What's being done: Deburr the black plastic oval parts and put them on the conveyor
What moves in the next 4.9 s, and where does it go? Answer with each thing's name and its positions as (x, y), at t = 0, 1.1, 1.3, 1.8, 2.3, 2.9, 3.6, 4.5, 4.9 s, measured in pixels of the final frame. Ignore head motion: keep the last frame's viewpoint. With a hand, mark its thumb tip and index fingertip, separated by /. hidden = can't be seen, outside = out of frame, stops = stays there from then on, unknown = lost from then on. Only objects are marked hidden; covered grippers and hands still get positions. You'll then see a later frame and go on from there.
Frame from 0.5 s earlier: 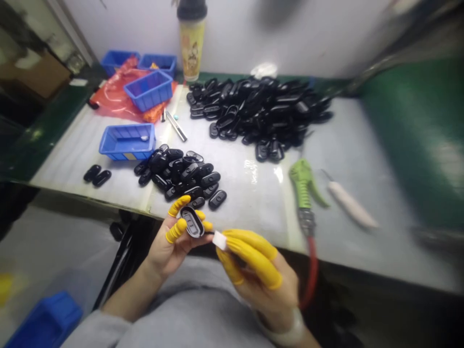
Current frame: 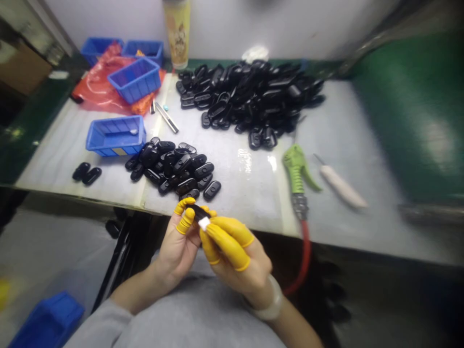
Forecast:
small white pad: (204, 222) (215, 218) (230, 206) (231, 197) (230, 197) (228, 199) (224, 207) (219, 231) (213, 235)
black plastic oval part: (199, 213) (192, 213) (183, 208) (109, 183) (101, 179) stops
black plastic oval part: (137, 172) (137, 172) (137, 172) (137, 172) (135, 171) (126, 187) (183, 225) (206, 236) (205, 238)
left hand: (193, 209)/(191, 201) (184, 205)/(190, 205) (176, 205)/(184, 203) (113, 183)/(104, 167) (140, 176)/(134, 163) (139, 185)/(134, 180) (195, 241)/(194, 214) (209, 248)/(215, 225) (209, 246)/(216, 226)
right hand: (207, 228)/(204, 225) (217, 225)/(216, 219) (231, 212)/(235, 207) (232, 199)/(235, 196) (232, 200)/(234, 198) (230, 201)/(232, 198) (228, 213)/(231, 206) (227, 242)/(223, 239) (222, 239)/(217, 235)

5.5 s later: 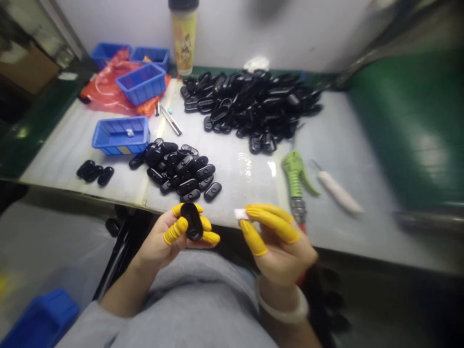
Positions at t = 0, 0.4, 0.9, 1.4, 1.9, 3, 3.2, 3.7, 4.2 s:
small white pad: (240, 214) (236, 210) (228, 213) (210, 212) (210, 218) (232, 205) (242, 192) (238, 198) (238, 197)
black plastic oval part: (192, 221) (190, 219) (189, 211) (196, 211) (196, 214) (196, 216) (155, 198) (119, 177) (114, 175)
left hand: (187, 220)/(199, 212) (184, 216)/(198, 208) (193, 220)/(185, 197) (200, 216)/(199, 203) (199, 217)/(198, 205) (189, 208)/(195, 209) (149, 190)/(148, 188) (123, 180)/(121, 169) (154, 182)/(162, 172)
right hand: (242, 218)/(247, 213) (238, 216)/(242, 211) (228, 219)/(234, 212) (214, 218)/(214, 214) (216, 221)/(214, 217) (237, 211)/(240, 204) (242, 196)/(246, 192) (239, 199)/(242, 196) (240, 199)/(241, 196)

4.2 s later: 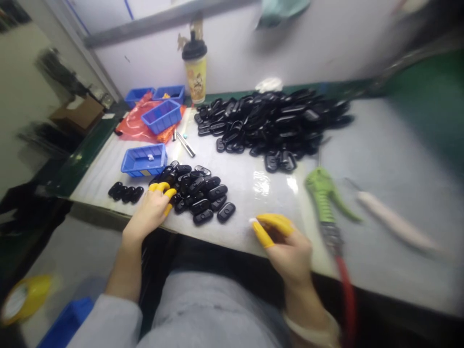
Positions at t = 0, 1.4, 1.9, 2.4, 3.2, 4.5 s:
small white pad: (252, 220) (251, 220) (224, 270) stops
black plastic oval part: (170, 196) (190, 238) (202, 255) (213, 273) (215, 276) (214, 270)
left hand: (169, 202)/(177, 193) (206, 268)/(200, 224) (214, 266)/(216, 239) (218, 287)/(226, 276) (220, 292)/(225, 288) (220, 283)/(228, 267)
right hand: (254, 223)/(256, 219) (256, 225)/(260, 217) (236, 273)/(232, 274) (239, 290)/(228, 289) (237, 282)/(232, 279) (234, 272)/(230, 269)

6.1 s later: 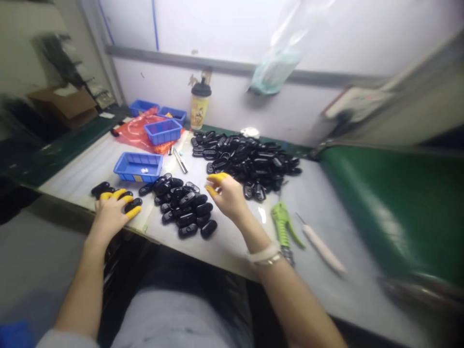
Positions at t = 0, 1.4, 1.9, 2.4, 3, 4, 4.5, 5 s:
small white pad: (209, 182) (148, 165) stops
black plastic oval part: hidden (112, 224) (131, 228) (151, 234) (195, 289) (192, 280) hidden hidden
black plastic oval part: hidden (130, 215) (156, 226) (173, 235) (204, 267) hidden hidden hidden
green air blow gun with red hose: (282, 224) hidden hidden (288, 260) (217, 249) (209, 269) (226, 323) (224, 319)

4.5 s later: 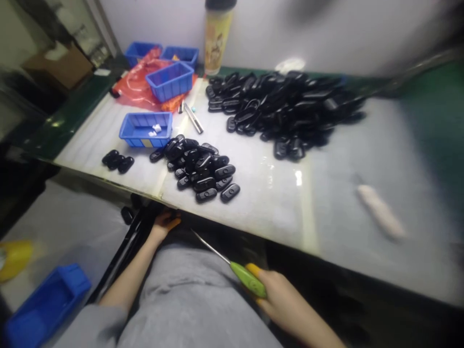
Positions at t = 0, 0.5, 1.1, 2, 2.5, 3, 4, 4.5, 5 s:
black plastic oval part: hidden hidden hidden hidden hidden hidden (221, 235) (242, 243) (246, 250)
black plastic oval part: hidden hidden hidden hidden hidden hidden (217, 252) (244, 266) (261, 284)
green air blow gun with red hose: (249, 279) (246, 276) (247, 272) (256, 270) (252, 273) (258, 283) hidden hidden hidden
left hand: (181, 220)/(180, 217) (184, 222)/(181, 214) (187, 228)/(187, 218) (189, 236)/(190, 224) (195, 221)/(191, 215) (199, 209)/(198, 202) (221, 263)/(226, 248) (245, 277)/(251, 257) (249, 288)/(264, 269)
right hand: (260, 295)/(246, 287) (258, 291)/(247, 285) (259, 287)/(249, 282) (258, 281)/(259, 283) (270, 292)/(261, 286) (279, 302)/(263, 290) (227, 239)/(224, 233) (252, 269)/(256, 254) (257, 308)/(258, 274)

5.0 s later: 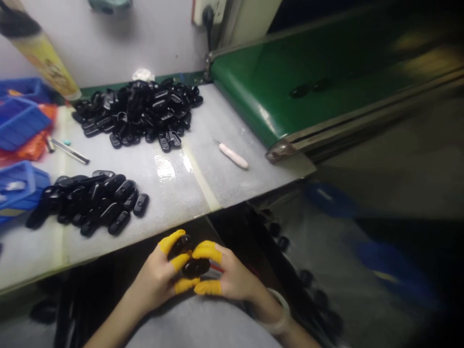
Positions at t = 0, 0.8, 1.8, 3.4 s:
black plastic oval part: (180, 246) (197, 247) (307, 253) (296, 260)
black plastic oval part: (196, 267) (210, 251) (317, 263) (311, 252)
left hand: (193, 278)/(194, 252) (204, 251)/(206, 242) (200, 247)/(217, 244) (195, 250)/(207, 247)
right hand: (195, 293)/(191, 261) (211, 257)/(205, 245) (295, 245)/(297, 243) (306, 246)/(313, 250)

